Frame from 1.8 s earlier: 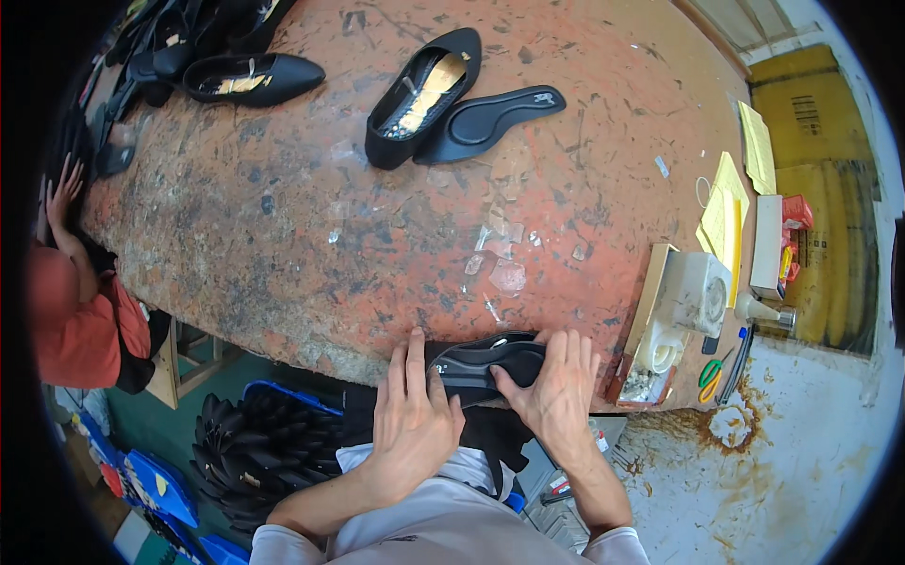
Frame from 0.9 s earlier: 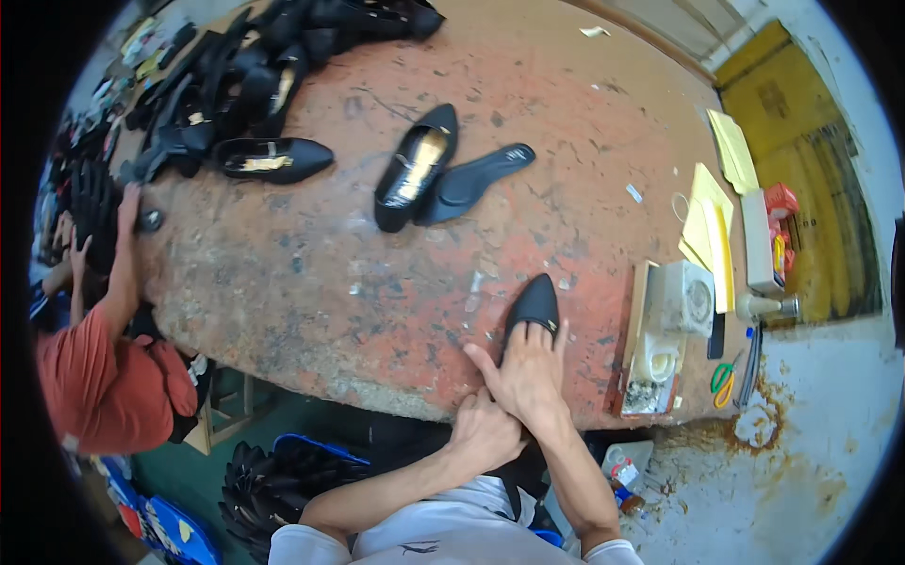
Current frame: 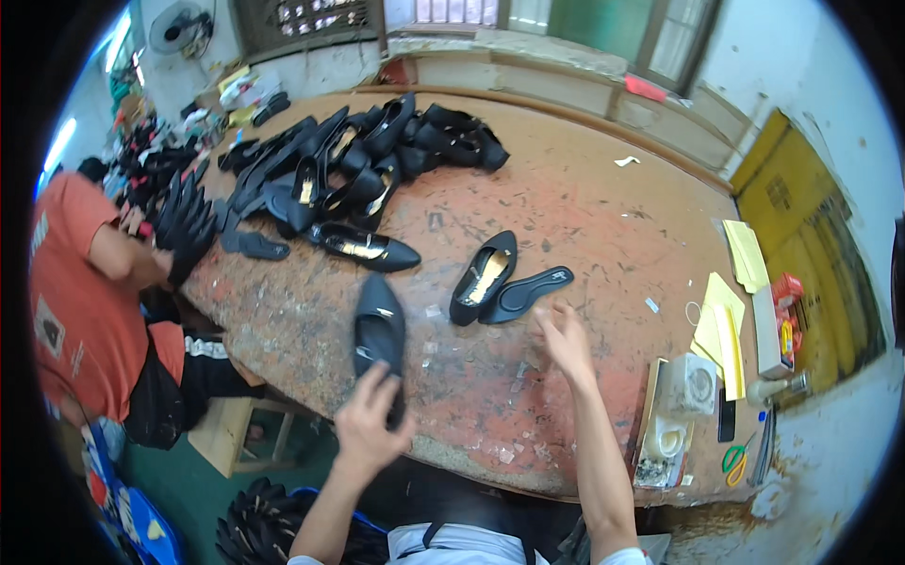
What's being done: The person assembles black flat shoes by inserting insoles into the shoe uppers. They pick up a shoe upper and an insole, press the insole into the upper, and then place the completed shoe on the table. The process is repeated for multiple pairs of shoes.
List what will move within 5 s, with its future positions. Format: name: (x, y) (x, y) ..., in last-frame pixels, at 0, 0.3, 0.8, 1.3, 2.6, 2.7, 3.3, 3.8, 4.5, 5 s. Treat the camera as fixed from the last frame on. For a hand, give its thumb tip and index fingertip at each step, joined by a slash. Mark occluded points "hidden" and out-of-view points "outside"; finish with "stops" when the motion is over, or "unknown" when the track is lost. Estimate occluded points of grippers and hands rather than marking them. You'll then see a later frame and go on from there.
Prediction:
black pointed flat shoe: (378, 346) (343, 341) stops
black pointed flat shoe: (484, 277) (484, 277) (523, 415) (525, 447) (541, 436) (548, 413) (549, 408) (536, 403) (342, 324) (340, 330)
black insole with logo: (375, 353) (340, 344) (340, 344) (340, 344) (340, 344) (340, 344) (340, 344) (340, 344) hidden hidden
black insole with logo: (526, 294) (526, 303) (600, 465) (504, 459) (532, 452) (540, 444) hidden hidden (341, 327) (338, 341)
left hand: (405, 417)/(387, 384) (465, 339)/(454, 290) (474, 447)/(482, 432) (475, 480)/(452, 438) (504, 513)/(506, 487) (524, 513)/(528, 488) (542, 500)/(537, 480) (528, 473)/(521, 450) (338, 338)/(327, 336) (258, 212)/(257, 226)
right hand: (524, 316)/(535, 311) (527, 306)/(542, 287) (588, 491)/(615, 482) (524, 479)/(525, 469) (536, 441)/(552, 427) (527, 469)/(544, 442) (500, 435)/(544, 405) (507, 433)/(525, 404) (494, 391)/(509, 360) (482, 383)/(498, 350)

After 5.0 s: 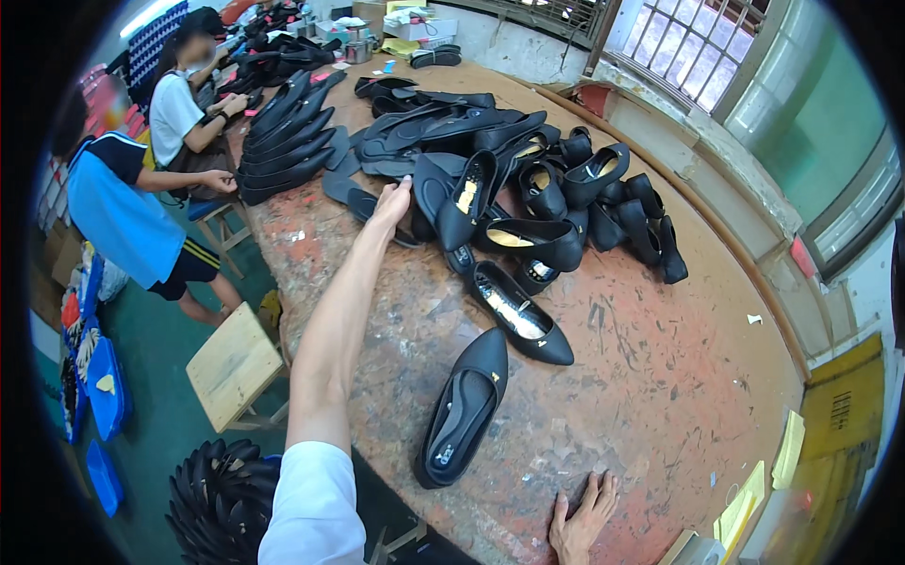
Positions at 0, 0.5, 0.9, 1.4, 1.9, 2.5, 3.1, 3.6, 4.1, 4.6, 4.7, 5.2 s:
black pointed flat shoe: (468, 199) (483, 213) (495, 223) (643, 356) (632, 473) (644, 334) (620, 308) (655, 400) outside outside outside outside
black insole with logo: (431, 192) (518, 205) (509, 208) (646, 302) (610, 458) (580, 450) outside outside outside outside stops
left hand: (423, 178)/(409, 189) (545, 228)/(494, 187) (517, 244)/(496, 200) (645, 319)/(660, 310) (604, 427)/(615, 433) (566, 410)/(565, 402) (610, 341)/(631, 295) (653, 465)/(640, 439) outside/(530, 561) outside/(521, 563) outside outside/(512, 564)
right hand: (567, 498)/(599, 477) (569, 502)/(606, 481) (566, 499)/(602, 481) (621, 458)/(631, 431) (628, 493)/(622, 485) (618, 441)/(619, 417) outside/(622, 559) outside outside outside outside outside

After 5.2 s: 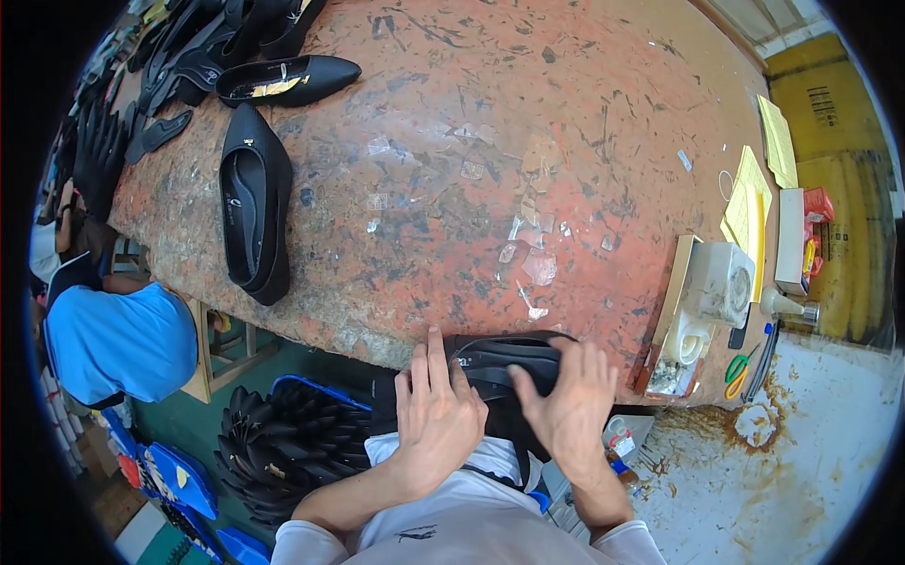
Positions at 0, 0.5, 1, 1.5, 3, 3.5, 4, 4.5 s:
black pointed flat shoe: (271, 233) (271, 233) (271, 233) (271, 233) (271, 233) (238, 220) (211, 209) (212, 216)
black pointed flat shoe: (253, 199) (253, 199) (253, 199) (253, 199) (253, 199) (228, 196) (210, 194) (216, 204)
black pointed flat shoe: (512, 363) (514, 361) (582, 312) (579, 308) (539, 366) (258, 156) (183, 198) (189, 202)
black insole with logo: (502, 367) (504, 367) hidden hidden hidden (258, 172) (183, 211) (186, 221)
left hand: (468, 396)/(446, 361) (482, 405)/(460, 368) (542, 410)/(547, 366) (539, 414)/(537, 371) (491, 370)/(522, 341) (300, 234)/(272, 211) (226, 264)/(193, 250) (405, 362)/(412, 369)
right hand: (514, 379)/(546, 349) (529, 355)/(558, 341) (491, 366)/(557, 320) (496, 362)/(548, 313) (533, 407)/(541, 363) (517, 344)/(531, 313) (515, 340)/(527, 314) (526, 356)/(535, 326)

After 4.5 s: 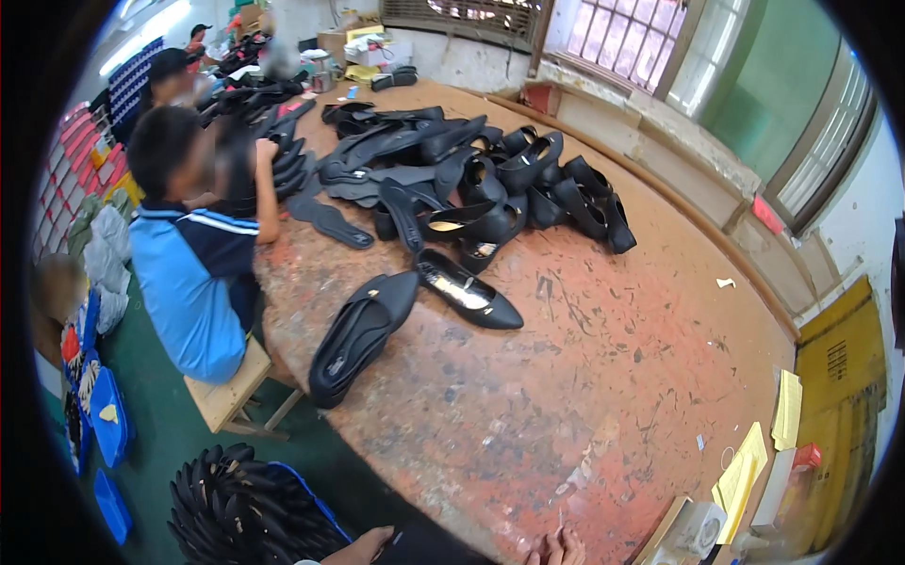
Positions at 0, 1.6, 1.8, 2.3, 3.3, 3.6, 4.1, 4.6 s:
black insole with logo: (332, 222) (330, 242) (317, 253) (563, 475) (613, 465) (613, 464) (564, 444) (524, 491)
black insole with grey underside: hidden hidden hidden (553, 469) (605, 460) (601, 459) (530, 448) (498, 465)
left hand: (405, 522)/(405, 529) (350, 224)/(324, 213) (332, 230)/(319, 203) (493, 504)/(526, 451) (558, 446)/(566, 433) (547, 442)/(554, 442) (533, 487)/(547, 465) (523, 507)/(531, 495)
right hand: (532, 555)/(549, 538) (539, 555)/(554, 538) (524, 531)/(547, 514) (596, 460)/(590, 454) (639, 466)/(618, 469) (639, 463)/(619, 463) (522, 498)/(557, 461) (518, 521)/(542, 476)

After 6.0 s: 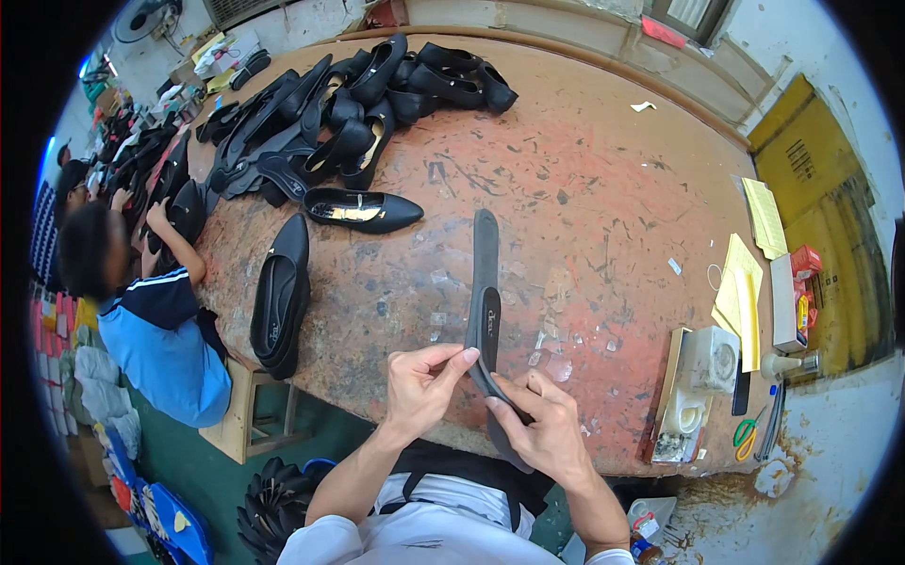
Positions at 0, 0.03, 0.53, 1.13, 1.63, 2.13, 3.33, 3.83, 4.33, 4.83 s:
black pointed flat shoe: hidden hidden hidden hidden hidden hidden (426, 131) (466, 155) stops
black insole with logo: (498, 395) (496, 396) (516, 403) (540, 408) (551, 410) (623, 350) (532, 291) (527, 293) (521, 299) (521, 308)
black insole with grey underside: (484, 297) (482, 297) (493, 307) (469, 366) (465, 364) (467, 279) stops
black insole with logo: (283, 174) (283, 174) (283, 174) (283, 174) (283, 174) (283, 174) (283, 174) (283, 190) (266, 185) (266, 185)
black insole: hidden hidden hidden hidden hidden hidden (319, 123) (319, 123) (314, 125) (360, 124)
left hand: (469, 356)/(469, 353) (469, 355)/(470, 353) (471, 347)/(478, 348) (455, 348)/(460, 349) (435, 338)/(439, 339) (473, 277)/(455, 257) (454, 146)/(448, 142) (294, 183)/(279, 172) (311, 138)/(309, 123) (310, 127)/(302, 112)
right hand: (493, 403)/(493, 375) (494, 404)/(494, 377) (512, 403)/(508, 380) (555, 419)/(548, 404) (572, 423)/(564, 412) (624, 363)/(615, 359) (539, 300)/(548, 285) (534, 301)/(542, 284) (531, 310)/(538, 292) (533, 318)/(541, 302)

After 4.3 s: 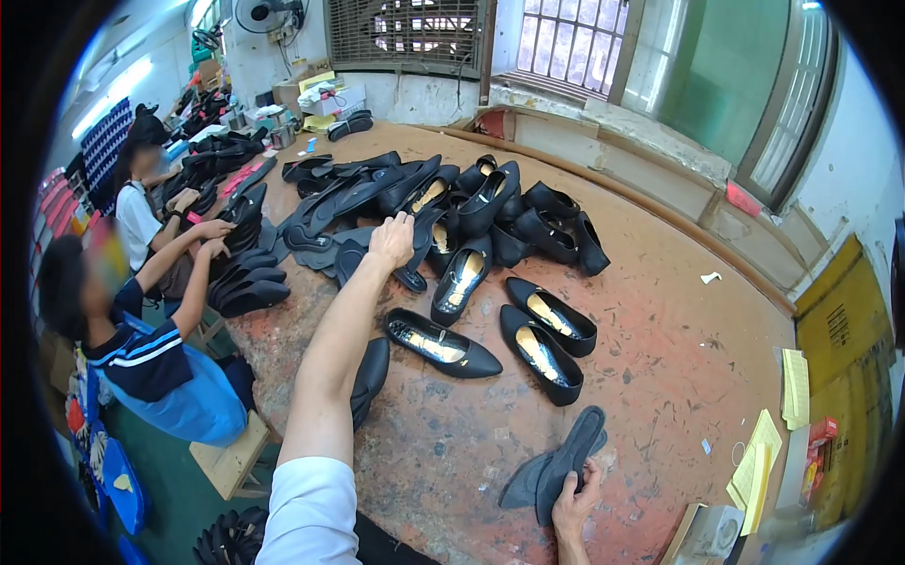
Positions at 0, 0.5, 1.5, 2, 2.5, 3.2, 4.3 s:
black pointed flat shoe: (409, 184) (398, 194) (535, 552) (543, 556) (541, 553) (553, 555) (582, 537)
black insole with logo: (568, 463) (566, 471) outside (510, 557) (508, 555) outside hidden
black insole: (419, 237) (463, 252) stops
left hand: (408, 243)/(409, 225) (407, 226)/(402, 206) outside/(487, 541) outside/(477, 535) outside/(481, 546) outside outside
right hand: (575, 475)/(585, 460) (574, 482)/(585, 469) outside outside/(521, 562) outside/(514, 556) (547, 554)/(568, 550) (535, 537)/(586, 529)

